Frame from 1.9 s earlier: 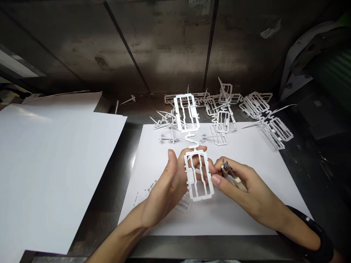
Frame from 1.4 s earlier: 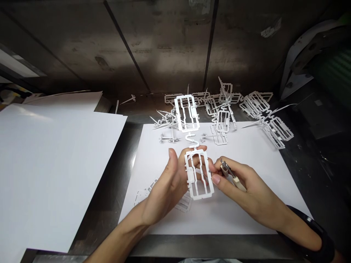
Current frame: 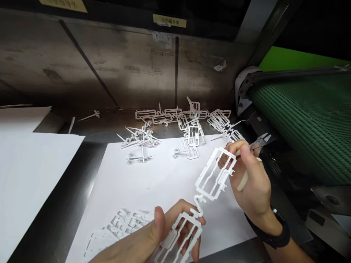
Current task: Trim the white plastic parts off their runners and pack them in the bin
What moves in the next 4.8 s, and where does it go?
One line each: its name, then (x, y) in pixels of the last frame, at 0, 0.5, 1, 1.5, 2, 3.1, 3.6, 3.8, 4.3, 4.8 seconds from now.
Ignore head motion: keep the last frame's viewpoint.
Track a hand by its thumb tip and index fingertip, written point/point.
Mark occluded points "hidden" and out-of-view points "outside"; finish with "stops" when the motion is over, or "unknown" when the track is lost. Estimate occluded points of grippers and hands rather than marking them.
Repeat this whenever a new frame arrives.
side cutters with cream handles: (253, 152) (246, 152) (209, 172) (201, 184) (211, 175) (200, 199) (197, 203) (196, 203) (201, 174) (193, 174)
white plastic frame: (216, 174) (220, 177) (168, 181) (149, 191) (149, 209) (160, 209) (158, 209) (159, 207) (142, 228) (137, 247)
white plastic frame with runner: (180, 240) (166, 240) (102, 182) (91, 156) (178, 136) (208, 161) (206, 164) (206, 166) (192, 159) (185, 162)
left hand: (154, 201)/(202, 230) (145, 187)/(199, 234) (167, 181)/(177, 163) (154, 178)/(166, 163) (171, 190)/(172, 198) (182, 204)/(180, 214) (180, 210)/(179, 215) (179, 208)/(178, 215) (156, 229)/(151, 213) (170, 189)/(174, 173)
right hand: (241, 144)/(232, 164) (225, 148)/(229, 164) (192, 171)/(193, 184) (183, 192)/(181, 203) (193, 178)/(198, 192) (184, 205)/(196, 218) (187, 205)/(195, 219) (186, 204)/(196, 222) (204, 175)/(192, 167) (196, 173)/(186, 163)

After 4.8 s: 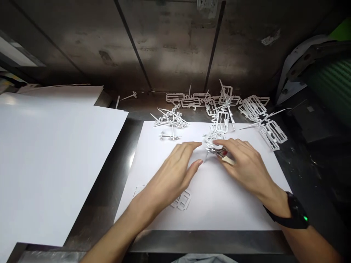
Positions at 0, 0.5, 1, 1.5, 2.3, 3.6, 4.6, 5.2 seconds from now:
side cutters with cream handles: (222, 154) (257, 159) (254, 144) (229, 153) (210, 166) (243, 163) (230, 177) (229, 180)
white plastic frame with runner: (215, 142) (218, 150) (205, 171) (191, 162) (184, 164) (197, 166) (203, 173) (201, 175)
left hand: (202, 162)/(205, 149) (191, 150)/(193, 130) (208, 165)/(209, 170) (205, 162)/(194, 159) (198, 152)/(190, 158) (180, 145)/(210, 160) (216, 170)/(212, 185) (213, 175)/(210, 188)
right hand: (225, 154)/(216, 143) (240, 158)/(233, 155) (234, 144)/(230, 139) (220, 154)/(219, 148) (210, 170)/(202, 166) (222, 158)/(236, 173) (224, 178)/(226, 189) (223, 180)/(221, 189)

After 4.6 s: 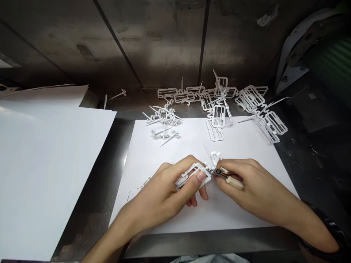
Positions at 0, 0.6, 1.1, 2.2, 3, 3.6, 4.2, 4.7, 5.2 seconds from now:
side cutters with cream handles: (226, 176) (225, 179) (225, 178) (224, 148) (229, 157) (236, 132) (277, 94) (311, 121) (216, 154)
white plastic frame with runner: (194, 176) (192, 178) (193, 177) (186, 170) (148, 174) (179, 189) (171, 203) stops
white plastic frame: hidden hidden hidden hidden hidden hidden (241, 55) (182, 157) (174, 169)
white plastic frame with runner: hidden hidden hidden hidden hidden hidden (261, 87) (261, 150) (167, 87)
left hand: (209, 172)/(206, 188) (206, 177)/(204, 192) (206, 178)/(207, 190) (188, 149)/(196, 161) (155, 130)/(183, 143) (194, 189)/(189, 194) (182, 164)/(186, 153) (181, 163)/(194, 141) (149, 140)/(195, 149)
right hand: (220, 178)/(223, 189) (219, 179)/(218, 189) (220, 176)/(219, 184) (218, 149)/(218, 140) (210, 166)/(209, 144) (231, 130)/(231, 124) (274, 95)/(270, 96) (292, 119)/(278, 139) (202, 159)/(202, 164)

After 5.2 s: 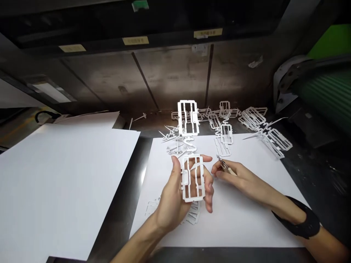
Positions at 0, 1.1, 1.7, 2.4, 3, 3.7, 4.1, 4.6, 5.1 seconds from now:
side cutters with cream handles: (226, 167) (242, 176) (240, 185) (238, 189) (235, 193) (231, 177) (236, 176) (221, 195) (230, 187)
white plastic frame: (192, 178) (205, 182) (209, 181) (208, 184) (208, 186) (202, 196) stops
white plastic frame with runner: (188, 118) (217, 130) (242, 143) (246, 153) (241, 158) (198, 152) (213, 179) (198, 197) (200, 206)
left hand: (175, 154)/(210, 162) (217, 173)/(220, 183) (225, 186)/(222, 193) (223, 184)/(223, 202) (221, 185)/(221, 204) (202, 170)/(196, 164) (206, 182)/(206, 184) (193, 154)/(199, 159) (178, 151)/(190, 161)
right hand: (214, 172)/(214, 177) (226, 177)/(244, 187) (233, 187)/(236, 196) (228, 192)/(230, 205) (224, 192)/(234, 210) (223, 176)/(229, 183) (227, 174)/(219, 168) (206, 200)/(206, 199) (211, 191)/(215, 197)

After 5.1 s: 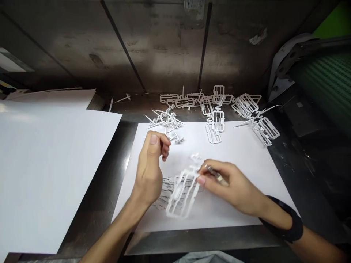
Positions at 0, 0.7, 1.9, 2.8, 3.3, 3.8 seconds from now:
side cutters with cream handles: (216, 175) (217, 152) (224, 171) (223, 178) (221, 177) (242, 143)
white plastic frame with runner: (183, 194) (186, 155) (194, 166) (194, 177) (193, 174) (190, 183)
left hand: (159, 136)/(175, 147) (163, 141)/(200, 148) (204, 167)/(202, 177) (207, 174)/(204, 186) (207, 171)/(204, 182) (198, 190)/(197, 175)
right hand: (196, 180)/(199, 185) (204, 151)/(206, 162) (215, 171)/(221, 179) (210, 180)/(224, 194) (209, 177)/(221, 193) (234, 146)/(239, 145)

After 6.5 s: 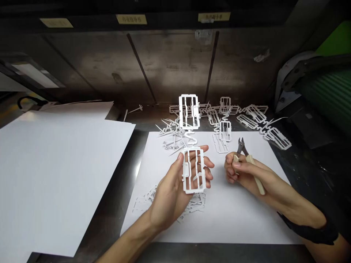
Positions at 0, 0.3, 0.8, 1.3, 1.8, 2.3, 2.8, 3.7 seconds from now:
side cutters with cream handles: (246, 157) (242, 160) (286, 156) (287, 156) (288, 155) (255, 162) (242, 185) (209, 241)
pair of white plastic frames on a runner: (191, 141) (192, 142) (230, 173) (230, 173) (231, 171) (215, 159) (182, 134) (192, 141)
left hand: (184, 152)/(208, 149) (188, 154)/(210, 152) (216, 174)/(238, 203) (215, 173)/(234, 201) (221, 170)/(232, 195) (207, 161)/(221, 184) (183, 147)/(191, 148) (189, 151)/(203, 157)
right hand: (231, 163)/(228, 166) (234, 158)/(220, 170) (266, 154)/(258, 169) (261, 155)/(258, 168) (262, 155)/(256, 162) (239, 160)/(239, 169) (178, 228)/(173, 220) (206, 210)/(199, 209)

